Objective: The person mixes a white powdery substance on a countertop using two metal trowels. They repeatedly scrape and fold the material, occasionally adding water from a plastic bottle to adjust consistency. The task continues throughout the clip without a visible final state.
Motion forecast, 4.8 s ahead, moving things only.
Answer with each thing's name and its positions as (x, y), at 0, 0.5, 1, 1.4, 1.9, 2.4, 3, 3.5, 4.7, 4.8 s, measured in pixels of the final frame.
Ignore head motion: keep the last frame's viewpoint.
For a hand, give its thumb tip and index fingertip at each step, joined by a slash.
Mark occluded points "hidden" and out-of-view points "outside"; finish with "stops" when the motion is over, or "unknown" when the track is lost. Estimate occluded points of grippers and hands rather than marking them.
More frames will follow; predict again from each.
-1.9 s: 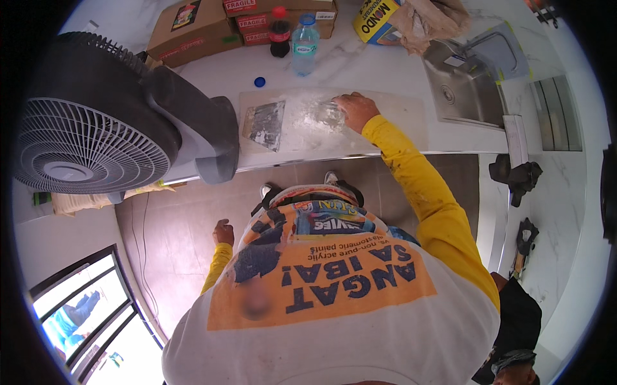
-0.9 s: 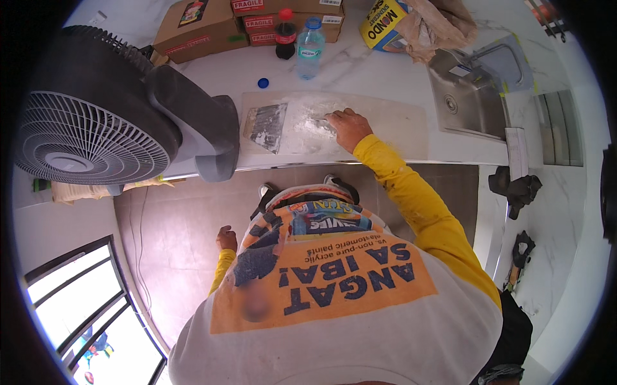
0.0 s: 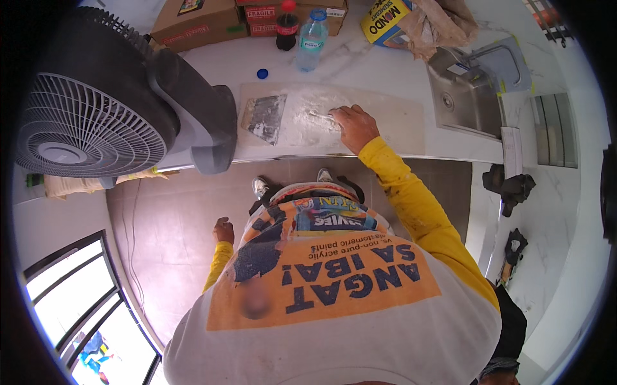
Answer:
metal trowel: (323, 118) (324, 118) (332, 106) (338, 107) (351, 110) (361, 112) (326, 113) (347, 91) (383, 119) (384, 120)
right hand: (341, 124)/(331, 116) (339, 121)/(332, 113) (340, 108)/(340, 100) (347, 108)/(348, 98) (355, 103)/(357, 92) (360, 98)/(360, 89) (343, 120)/(337, 111) (344, 80)/(341, 77) (391, 112)/(390, 114) (392, 115)/(391, 117)

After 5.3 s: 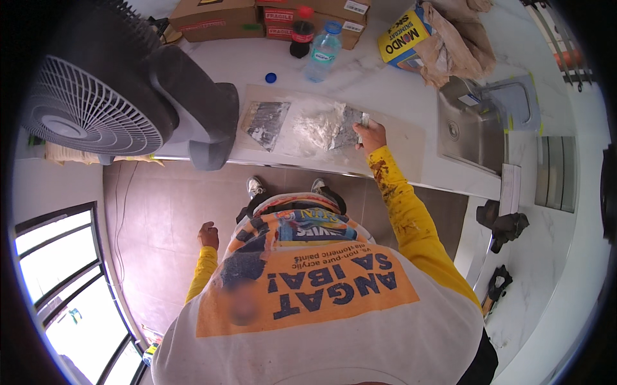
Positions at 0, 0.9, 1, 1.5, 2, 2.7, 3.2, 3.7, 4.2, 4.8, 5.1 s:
metal trowel: (347, 126) (333, 104) (322, 103) (316, 109) (315, 118) (319, 129) (363, 136) (347, 134) (327, 124) (342, 108) (318, 121)
left hand: (213, 228)/(213, 223) (218, 235)/(218, 230) (218, 236)/(218, 231) (226, 234)/(224, 229) (236, 247)/(235, 243) (229, 237)/(228, 232) (214, 212)/(214, 206) (205, 197)/(205, 191) (202, 209)/(203, 205) (226, 237)/(226, 232) (248, 259)/(246, 255)
right hand: (355, 122)/(353, 123) (342, 104)/(340, 95) (332, 104)/(329, 96) (328, 109)/(319, 103) (329, 115)/(318, 113) (335, 133)/(322, 131) (373, 137)/(371, 136) (350, 131)/(350, 131) (344, 139)/(341, 129) (343, 104)/(338, 94) (338, 127)/(324, 122)

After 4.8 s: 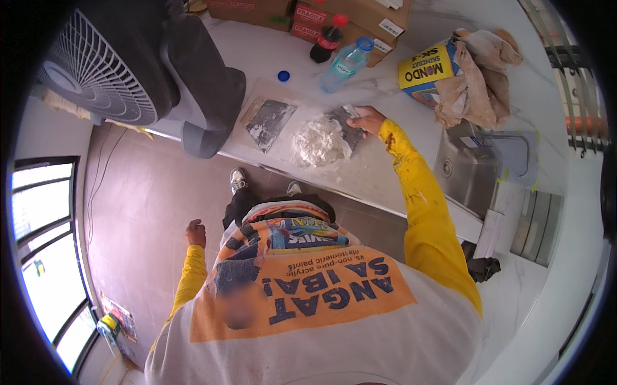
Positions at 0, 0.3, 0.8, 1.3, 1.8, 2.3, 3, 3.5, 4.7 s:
metal trowel: (347, 123) (321, 132) (326, 127) (300, 134) (338, 134) (355, 174) (316, 169) (333, 147) (339, 146)
left hand: (200, 225)/(201, 221) (218, 252)/(217, 247) (230, 240)/(228, 236) (229, 256)/(227, 252) (222, 243)/(221, 237) (194, 207)/(195, 202) (177, 173)/(179, 169) (182, 188)/(184, 184) (182, 185)/(184, 182)
right hand: (349, 120)/(346, 109) (339, 143)/(327, 134) (340, 127)/(331, 121) (318, 130)/(304, 131) (358, 140)/(347, 130) (361, 177)/(361, 175) (322, 174)/(320, 174) (350, 146)/(345, 147) (339, 142)/(345, 142)

